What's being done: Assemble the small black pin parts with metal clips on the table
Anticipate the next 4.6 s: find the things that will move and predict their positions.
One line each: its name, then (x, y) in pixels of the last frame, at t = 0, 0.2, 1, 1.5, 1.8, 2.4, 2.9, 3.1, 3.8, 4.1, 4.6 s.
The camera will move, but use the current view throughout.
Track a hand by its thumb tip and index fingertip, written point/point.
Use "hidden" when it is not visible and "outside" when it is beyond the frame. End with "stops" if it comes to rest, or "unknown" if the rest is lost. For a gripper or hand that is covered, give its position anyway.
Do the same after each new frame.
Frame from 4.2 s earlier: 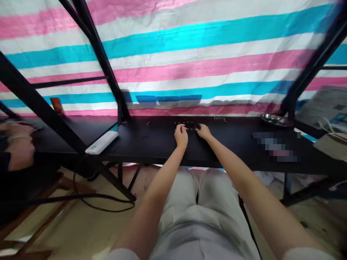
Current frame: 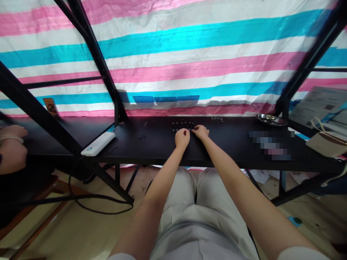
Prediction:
small black pin part: (193, 128) (192, 129) (196, 132) (197, 133) (197, 134) (198, 134) (199, 133) (197, 134) (197, 134) (211, 127) (211, 126)
left hand: (187, 131)/(189, 132) (187, 131)/(189, 133) (193, 131)/(192, 127) (194, 132)/(194, 133) (193, 133)/(194, 133) (189, 133)/(190, 133) (190, 133)/(191, 133) (193, 134)/(194, 134) (194, 135)/(196, 132) (191, 134)/(193, 132) (190, 134)/(193, 133)
right hand: (192, 130)/(194, 129) (192, 130)/(193, 129) (199, 136)/(199, 136) (200, 134)/(200, 135) (201, 135)/(201, 135) (203, 135)/(202, 136) (201, 135)/(200, 134) (199, 136)/(198, 136) (199, 136)/(199, 137) (210, 128)/(210, 128) (210, 128)/(211, 128)

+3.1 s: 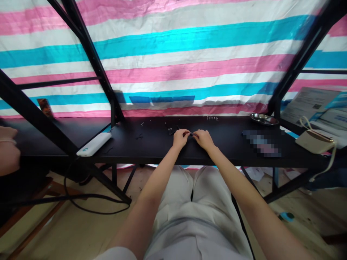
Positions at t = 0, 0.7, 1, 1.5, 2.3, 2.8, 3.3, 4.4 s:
small black pin part: (192, 134) (192, 133) (205, 126) stops
small black pin part: hidden hidden hidden hidden hidden hidden (183, 134) (191, 131)
left hand: (189, 134)/(190, 133) (189, 135)/(191, 132) (186, 134)/(189, 131) (186, 134)/(189, 132) (186, 134)/(189, 132) (180, 135)/(183, 132) (184, 136)/(185, 137) (188, 132)/(189, 128)
right hand: (194, 136)/(193, 135) (194, 136)/(194, 136) (205, 128)/(206, 128) (206, 128)/(207, 128) (208, 129)/(208, 129) (210, 132)/(211, 130) (211, 130)/(211, 130) (195, 132)/(194, 133)

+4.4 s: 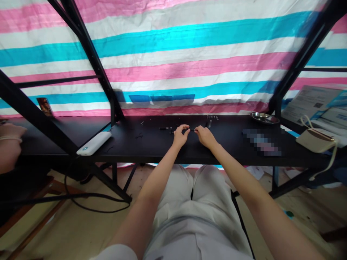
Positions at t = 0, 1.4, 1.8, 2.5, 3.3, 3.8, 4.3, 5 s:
small black pin part: (191, 130) (191, 129) (193, 129) (193, 131) (204, 128) stops
right hand: (195, 131)/(194, 132) (196, 130)/(197, 132) (197, 130)/(197, 131) (195, 133)/(194, 132) (203, 130)/(204, 130) (205, 129)/(207, 129) (205, 129)/(207, 129) (209, 129)/(211, 129)

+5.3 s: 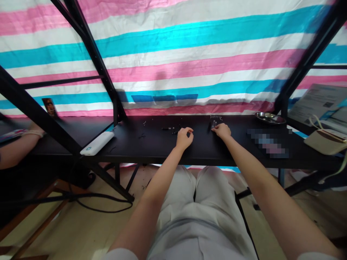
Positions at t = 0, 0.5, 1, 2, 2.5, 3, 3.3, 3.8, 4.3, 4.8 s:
small black pin part: hidden hidden hidden (176, 131) (193, 129) (194, 131) (194, 131) (193, 131) (197, 133) (198, 134)
left hand: (190, 134)/(193, 132) (180, 135)/(182, 129) (181, 137)/(182, 133) (176, 132)/(176, 132) (189, 131)/(191, 129) (190, 132)/(192, 131) (190, 131)/(191, 131) (188, 130)/(189, 135) (194, 134)/(194, 134) (196, 135)/(196, 135)
right hand: (212, 129)/(214, 128) (215, 133)/(218, 130) (206, 126)/(205, 127) (202, 132)/(202, 132) (200, 130)/(199, 126) (199, 131)/(199, 135) (199, 130)/(199, 135) (198, 131)/(198, 136) (200, 129)/(200, 137) (202, 130)/(201, 136)

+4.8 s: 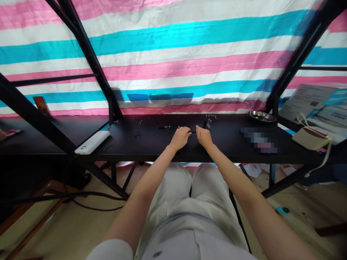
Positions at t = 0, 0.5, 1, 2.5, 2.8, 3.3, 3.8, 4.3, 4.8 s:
small black pin part: (193, 132) (191, 133) (191, 130) (188, 130) (189, 131) (203, 125) (205, 127) stops
left hand: (191, 133)/(191, 133) (188, 130)/(189, 134) (186, 129)/(187, 134) (187, 132)/(187, 130) (188, 134)/(190, 132) (184, 133)/(187, 130) stops
right hand: (196, 128)/(195, 134) (194, 128)/(194, 135) (196, 127)/(195, 132) (190, 133)/(187, 131) (191, 134)/(188, 133) (202, 127)/(202, 128) (205, 128)/(206, 129) (207, 130)/(207, 130) (208, 130)/(209, 131)

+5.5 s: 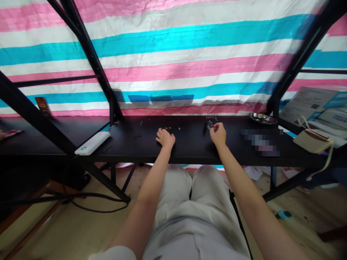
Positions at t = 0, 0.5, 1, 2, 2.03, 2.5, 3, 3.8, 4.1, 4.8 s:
small black pin part: hidden hidden (177, 126) (191, 132) (191, 132) (191, 132) (190, 134) (191, 133) (191, 133) (195, 134)
left hand: (171, 135)/(168, 131) (170, 133)/(167, 132) (174, 129)/(175, 127) (186, 133)/(188, 131) (186, 132)/(188, 131) (186, 132)/(187, 132) (186, 131)/(185, 134) (186, 130)/(185, 133) (185, 132)/(186, 131) (189, 138)/(192, 131)
right hand: (213, 129)/(213, 127) (212, 129)/(211, 127) (204, 130)/(203, 128) (195, 134)/(194, 134) (195, 134)/(194, 134) (194, 134)/(193, 134) (193, 135)/(193, 135) (194, 137)/(193, 135) stops

